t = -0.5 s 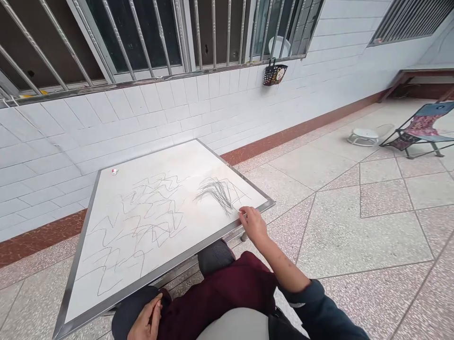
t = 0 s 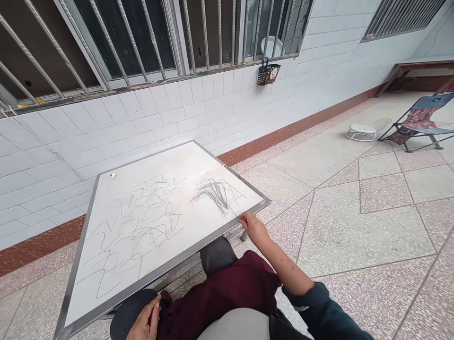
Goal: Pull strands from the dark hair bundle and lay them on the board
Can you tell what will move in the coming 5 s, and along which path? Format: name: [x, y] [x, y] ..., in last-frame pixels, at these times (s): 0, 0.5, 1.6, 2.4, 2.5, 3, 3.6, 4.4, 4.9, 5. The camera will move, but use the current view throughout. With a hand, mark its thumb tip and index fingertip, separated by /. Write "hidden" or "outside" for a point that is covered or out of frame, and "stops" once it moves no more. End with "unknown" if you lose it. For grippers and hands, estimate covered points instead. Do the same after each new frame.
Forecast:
thin dark wire strand: hidden hidden hidden hidden hidden [184, 271] [175, 292] [180, 312] [187, 303] [187, 304]
right hand: [242, 220]/[242, 220] [246, 218]/[245, 219] [225, 199]/[225, 200] [220, 193]/[218, 193] [218, 195]/[216, 195] [187, 273]/[186, 275] [164, 291]/[161, 290] [164, 288]/[162, 285] [168, 280]/[169, 283] [168, 282]/[169, 285]

